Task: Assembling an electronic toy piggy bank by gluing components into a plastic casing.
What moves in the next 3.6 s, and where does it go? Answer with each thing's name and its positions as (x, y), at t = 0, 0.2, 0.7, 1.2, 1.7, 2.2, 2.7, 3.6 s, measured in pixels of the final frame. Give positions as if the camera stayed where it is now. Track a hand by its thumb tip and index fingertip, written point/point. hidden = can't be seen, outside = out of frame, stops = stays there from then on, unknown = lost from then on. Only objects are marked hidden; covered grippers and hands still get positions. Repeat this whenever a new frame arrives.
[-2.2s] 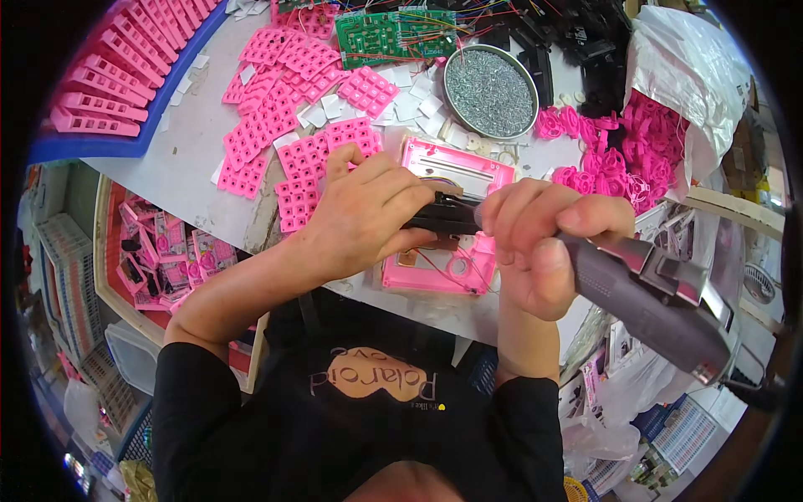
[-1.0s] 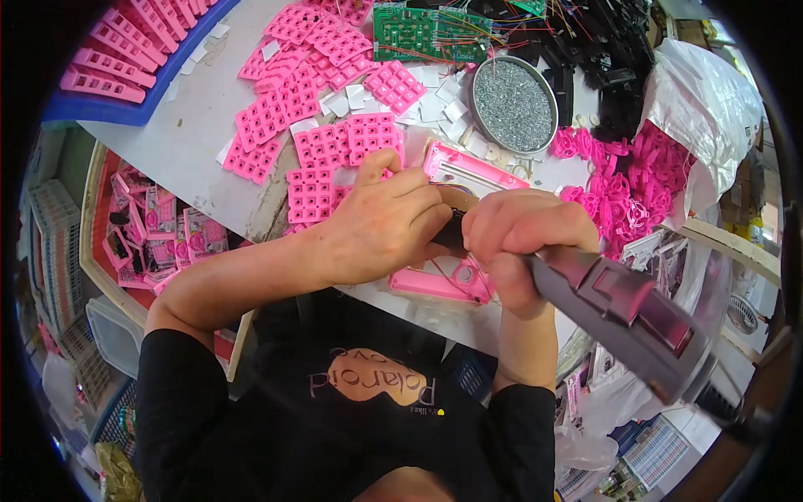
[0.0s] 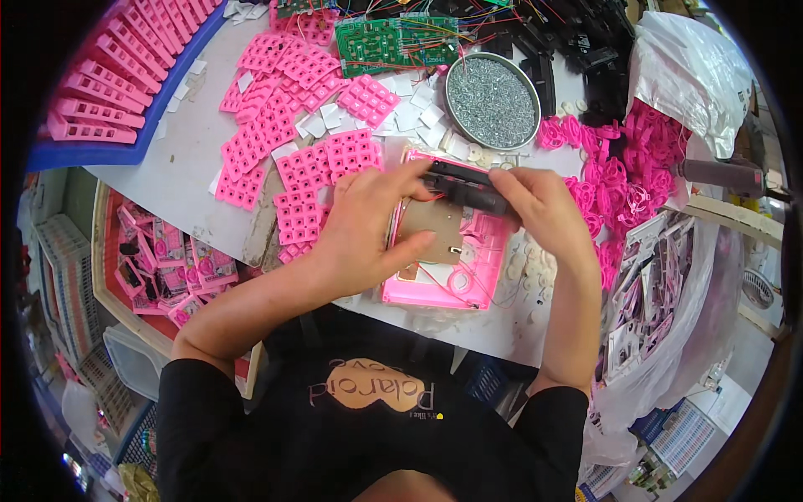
grey electric screwdriver: (728, 177) (728, 177) (728, 177) (692, 165) (682, 196) (691, 218) (691, 248) (746, 172)
black plastic motor mechanism: (467, 188) (460, 184) (468, 184) (475, 187) (475, 187) (475, 187) (466, 185) (447, 180)
left hand: (420, 236)/(426, 174) (428, 237)/(433, 177) (419, 224)/(435, 185) (488, 112)/(481, 99) (475, 105)/(466, 97) (498, 168)/(491, 155) (490, 202)/(496, 179) (427, 201)/(453, 149)
right hand: (491, 171)/(501, 193) (475, 205)/(491, 164) (471, 200)/(480, 178) (687, 169)/(666, 82) (638, 166)/(639, 125) (633, 182)/(644, 151) (611, 192)/(637, 156) (665, 456)/(738, 357)

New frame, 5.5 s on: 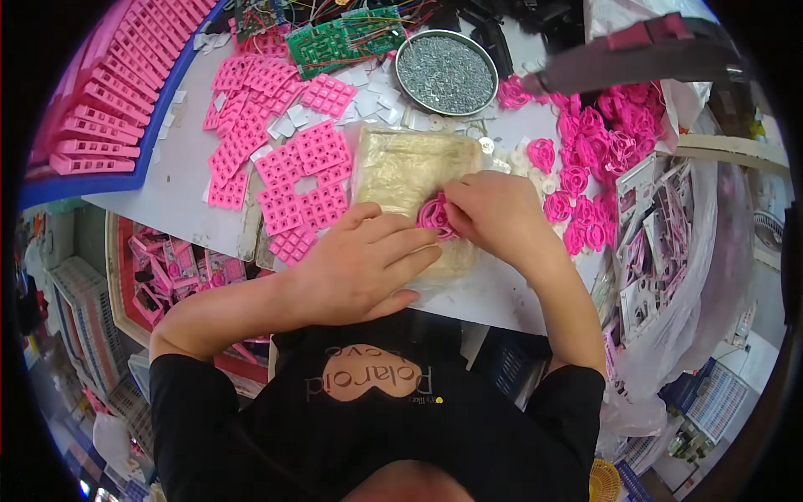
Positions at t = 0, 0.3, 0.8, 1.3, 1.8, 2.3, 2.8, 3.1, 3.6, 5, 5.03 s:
pink casing frame with keypad grid: hidden hidden hidden hidden (192, 160) (410, 184) (397, 191) stops
left hand: (408, 299)/(431, 251) (410, 288)/(427, 233) unknown
right hand: (457, 207)/(463, 206) (450, 204)/(458, 192) (503, 223)/(511, 206) (520, 230)/(526, 216) (658, 482)/(622, 491) (666, 453)/(601, 445) (666, 406)/(608, 407) (664, 396)/(610, 400) (660, 391)/(606, 397) (618, 362)/(580, 353) (600, 347)/(571, 343)

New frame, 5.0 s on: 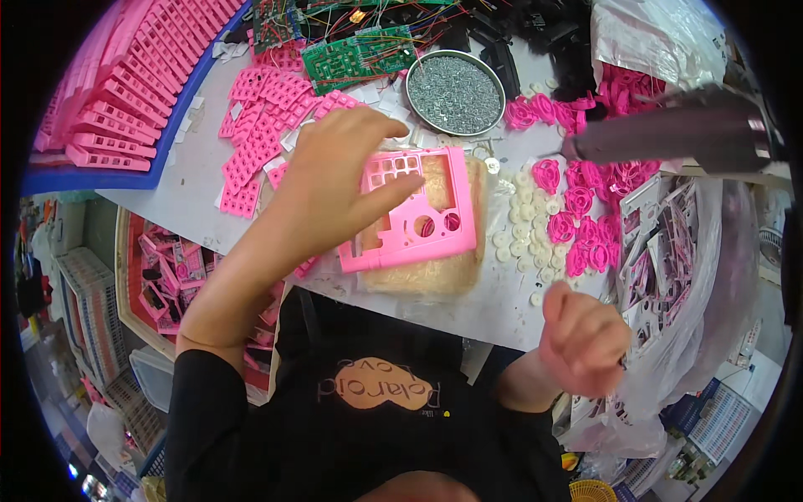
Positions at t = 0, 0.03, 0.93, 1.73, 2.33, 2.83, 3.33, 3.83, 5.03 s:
pink casing frame with keypad grid: (405, 208) (405, 208) (408, 188) (419, 211) (451, 188) (438, 195) (427, 200) (427, 211) (451, 173)
Hello Kitty printed faceplate: hidden hidden (649, 228) (428, 205) (413, 215) (406, 216) (396, 226) (408, 229) (436, 195)
left hand: (411, 191)/(399, 144) (413, 188)/(396, 140) (349, 169)/(342, 110) (341, 205)/(355, 198) (406, 244)/(355, 142) (398, 249)/(351, 147) (389, 255)/(339, 158) (354, 201)/(332, 141) (361, 170)/(365, 199)
right hand: (614, 380)/(577, 371) (596, 365)/(568, 360) (672, 252)/(665, 239) (506, 242)/(491, 173) (448, 230)/(474, 175) (435, 249)/(454, 177) (424, 260)/(447, 188) (456, 245)/(456, 181) (449, 279)/(460, 216)

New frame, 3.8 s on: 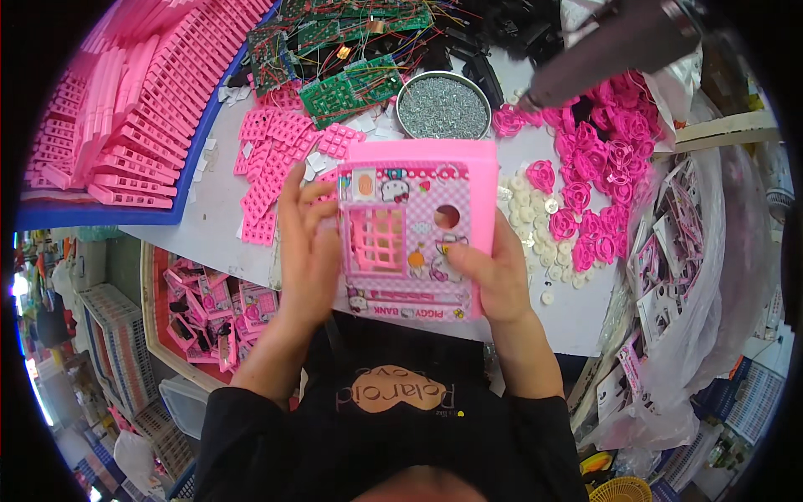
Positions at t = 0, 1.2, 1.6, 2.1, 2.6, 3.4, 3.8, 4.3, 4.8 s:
pink casing frame with keypad grid: (420, 223) (439, 186) (445, 199) (421, 233) stops
Hello Kitty printed faceplate: (405, 242) (429, 209) (422, 222) (416, 235) stops
left hand: (355, 223)/(331, 172) (359, 195)/(367, 220) (371, 203)/(378, 178) (360, 277)/(383, 256) (382, 448)/(415, 430) (238, 451)/(245, 400) (229, 438)/(251, 410) (269, 265)/(368, 191) (303, 341)/(314, 302)
right hand: (449, 251)/(445, 193) (451, 285)/(455, 225) (489, 217)/(481, 184) (461, 249)/(457, 195) (461, 256)/(459, 200) (460, 258)/(456, 202) (460, 259)/(455, 201) (463, 251)/(460, 203) (495, 314)/(491, 277)

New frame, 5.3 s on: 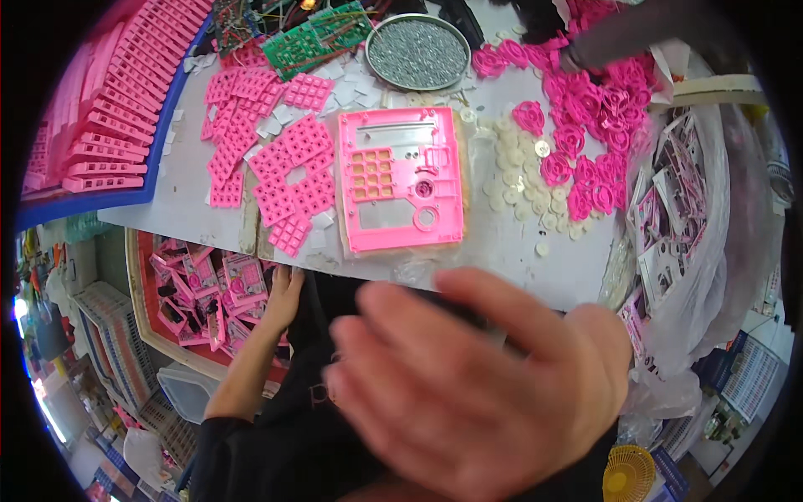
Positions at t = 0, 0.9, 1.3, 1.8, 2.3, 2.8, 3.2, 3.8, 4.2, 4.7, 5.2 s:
pink button keypad: (309, 92) (305, 93) (285, 57) (411, 160) (374, 176) (370, 176) stops
pile of pink button keypads: (241, 115) (241, 115) (241, 115) (241, 115) (253, 124) (268, 139) (269, 142) (250, 147) (256, 124) (213, 100) (213, 100)
green and brown wired circuit board: (294, 50) (294, 50) (294, 50) (294, 50) (294, 50) (294, 50) (294, 50) (294, 50) (294, 50) (294, 50) (329, 36)
left hand: (301, 273)/(293, 258) (285, 110)/(291, 92) (283, 79)/(283, 65) (273, 202)/(248, 167) (263, 149)/(254, 109) (278, 111)/(264, 85) (269, 50)/(237, 41) (245, 139)/(214, 94) (292, 147)/(278, 97) (310, 191)/(312, 162) (323, 47)/(285, 45)
right hand: (383, 389)/(353, 364) (368, 323)/(347, 301) (412, 227)/(396, 190) (436, 161)/(438, 146) (375, 163)/(373, 146) (406, 200)/(398, 180) (315, 98)/(298, 78) (387, 79)/(375, 59) (415, 199)/(401, 171) (362, 263)/(364, 178) (374, 251)/(366, 186)

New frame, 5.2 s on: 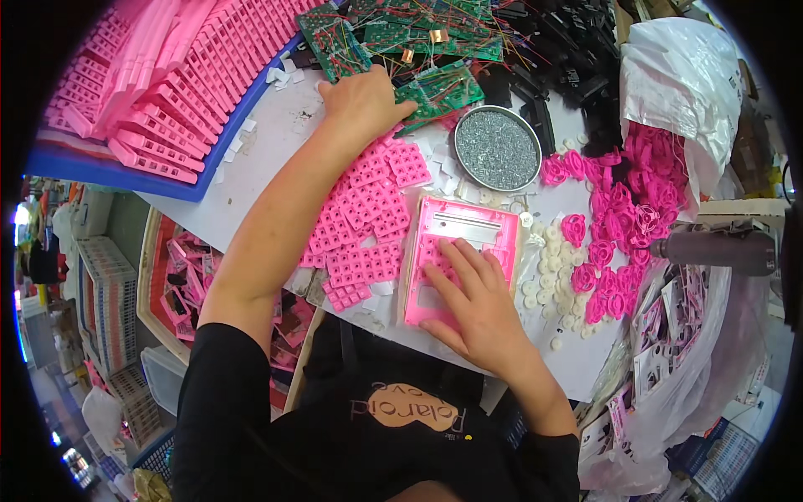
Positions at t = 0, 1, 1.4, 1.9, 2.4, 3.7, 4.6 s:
green and brown wired circuit board: (420, 100) (449, 182) (405, 213) (377, 214) (401, 238) (459, 260) (445, 257)
left hand: (411, 110)/(375, 93) (449, 273)/(472, 268) (400, 234)/(414, 198) (353, 216)/(380, 186) (375, 239)/(395, 212) (407, 349)/(420, 289) (422, 336)/(432, 280)
right hand: (424, 324)/(431, 267) (499, 176)/(478, 156) (496, 212)/(468, 196) (475, 228)/(456, 236) (469, 240)/(453, 239) (458, 258)/(451, 231) (458, 265)/(469, 222)

